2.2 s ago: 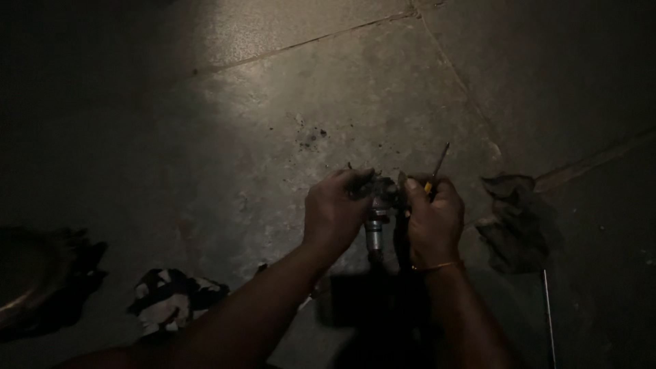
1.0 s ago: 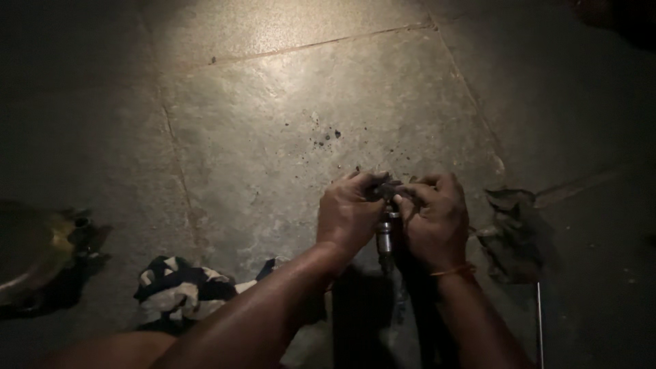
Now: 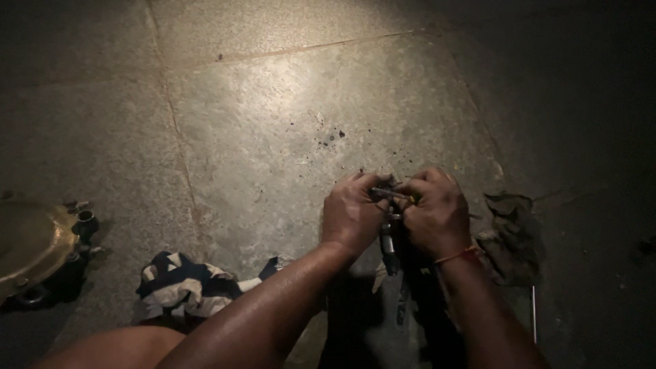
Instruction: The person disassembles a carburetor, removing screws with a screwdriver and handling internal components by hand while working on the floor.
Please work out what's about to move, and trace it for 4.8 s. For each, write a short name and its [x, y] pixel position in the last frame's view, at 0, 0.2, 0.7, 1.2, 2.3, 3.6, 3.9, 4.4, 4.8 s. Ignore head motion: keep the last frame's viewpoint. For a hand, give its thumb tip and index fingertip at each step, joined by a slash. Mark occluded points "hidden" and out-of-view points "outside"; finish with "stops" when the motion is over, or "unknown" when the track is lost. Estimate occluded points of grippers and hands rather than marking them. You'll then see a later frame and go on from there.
screwdriver with yellow sleeve: [412, 199] [417, 199] [407, 199] [420, 201] [417, 184] [423, 189] [428, 185] [446, 194] [451, 198]
left hand: [388, 199]/[388, 177] [390, 198]/[388, 178] [402, 203]/[388, 191] [388, 206]/[398, 194] [398, 197]/[403, 192] [387, 190]/[387, 186] [391, 194]/[390, 184] [382, 189]/[383, 182] [386, 192]/[389, 180]
right hand: [399, 198]/[400, 192] [400, 199]/[405, 190] [403, 199]/[402, 191] [398, 198]/[407, 191] [397, 199]/[405, 192] [407, 185]/[407, 178] [420, 187]/[417, 184] [480, 196]/[476, 187] [469, 205]/[478, 199]

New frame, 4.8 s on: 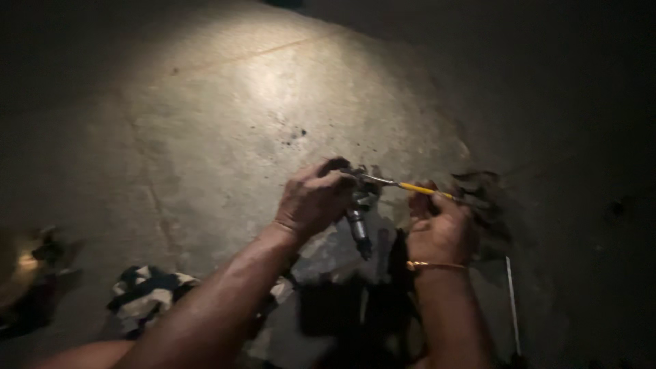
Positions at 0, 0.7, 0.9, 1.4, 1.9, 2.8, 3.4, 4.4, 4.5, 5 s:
metal carburetor: [361, 195] [360, 195] [358, 194] [356, 195] [356, 195] [357, 198] [356, 200] [353, 182] stops
screwdriver with yellow sleeve: [420, 190] [415, 181] [415, 180] [411, 181] [410, 181] [404, 185] [399, 192] [381, 178] stops
right hand: [438, 194]/[445, 188] [416, 178]/[426, 174] [416, 176]/[430, 172] [410, 175]/[425, 173] [409, 174]/[420, 177] [400, 183]/[407, 179] [387, 192]/[396, 184] [365, 187]/[366, 183] [366, 187]/[366, 186] [368, 194]/[367, 184]

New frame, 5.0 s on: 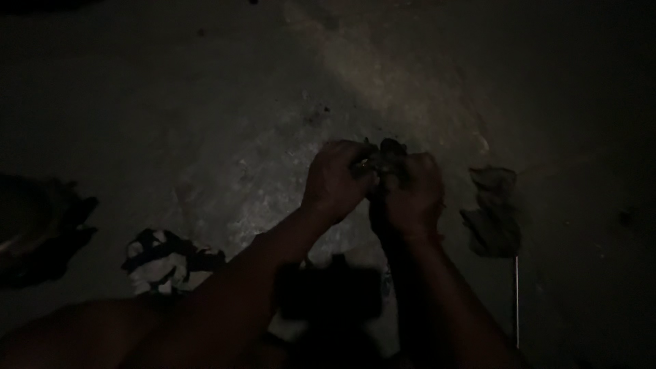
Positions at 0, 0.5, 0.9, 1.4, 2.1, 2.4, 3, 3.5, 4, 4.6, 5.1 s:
screwdriver with yellow sleeve: [405, 166] [405, 168] [405, 171] [400, 170] [399, 169] [393, 174] [392, 168] [452, 205] [404, 208] [400, 209] [409, 206]
left hand: [374, 173]/[370, 150] [374, 179]/[368, 157] [368, 176]/[365, 146] [364, 183]/[366, 151] [366, 180]/[366, 148] [366, 182]/[366, 149] [366, 179]/[364, 148] [364, 174]/[350, 127] [377, 207]/[380, 214] [373, 200]/[374, 203] [375, 195]/[375, 202]
right hand: [391, 177]/[390, 167] [393, 174]/[390, 162] [385, 171]/[388, 160] [380, 172]/[382, 162] [379, 173]/[379, 162] [386, 172]/[384, 161] [386, 165]/[391, 158] [457, 191]/[446, 195] [393, 205]/[394, 197] [388, 205]/[386, 193] [386, 204]/[389, 193]

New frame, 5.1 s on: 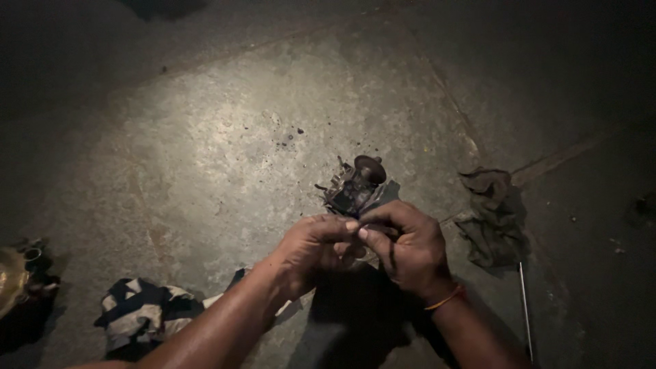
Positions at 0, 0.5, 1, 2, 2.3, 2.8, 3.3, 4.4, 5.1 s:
metal carburetor: [355, 188] [355, 188] [355, 188] [355, 188] [355, 188] [348, 197] [349, 200] [346, 203] [346, 207]
screwdriver with yellow sleeve: [390, 231] [391, 233] [394, 231] [391, 232] [403, 220] [393, 210] [393, 211] [387, 211] [388, 217]
left hand: [354, 222]/[355, 229] [355, 221]/[355, 231] [358, 220]/[361, 229] [351, 222]/[356, 229] [344, 192]/[341, 206] [346, 218]/[328, 177] [349, 231]/[323, 161] [333, 191]/[335, 161] [332, 193]/[333, 165]
right hand: [365, 231]/[367, 218] [370, 232]/[364, 222] [369, 230]/[369, 220] [364, 228]/[364, 219] [383, 213]/[382, 208] [380, 211]/[381, 219] [381, 214]/[377, 213] [376, 213]/[374, 210] [373, 217]/[373, 211]

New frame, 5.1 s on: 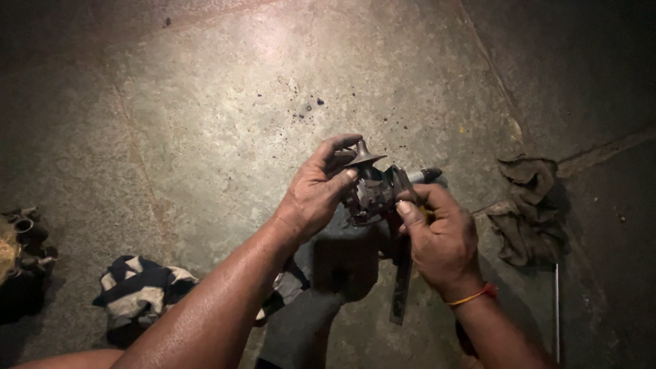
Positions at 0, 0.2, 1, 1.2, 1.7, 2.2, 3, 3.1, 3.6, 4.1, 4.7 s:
screwdriver with yellow sleeve: [419, 205] [419, 206] [416, 209] [416, 206] [408, 209] [408, 206] [399, 199] [400, 200] [406, 195] [403, 198] [404, 202]
right hand: [402, 203]/[401, 196] [401, 204]/[401, 196] [394, 202]/[398, 195] [394, 200]/[400, 187] [387, 204]/[392, 192] [388, 201]/[392, 190] [383, 201]/[388, 190] [383, 200]/[389, 193] [378, 198]/[388, 183] [379, 199]/[385, 186] [380, 201]/[384, 188]

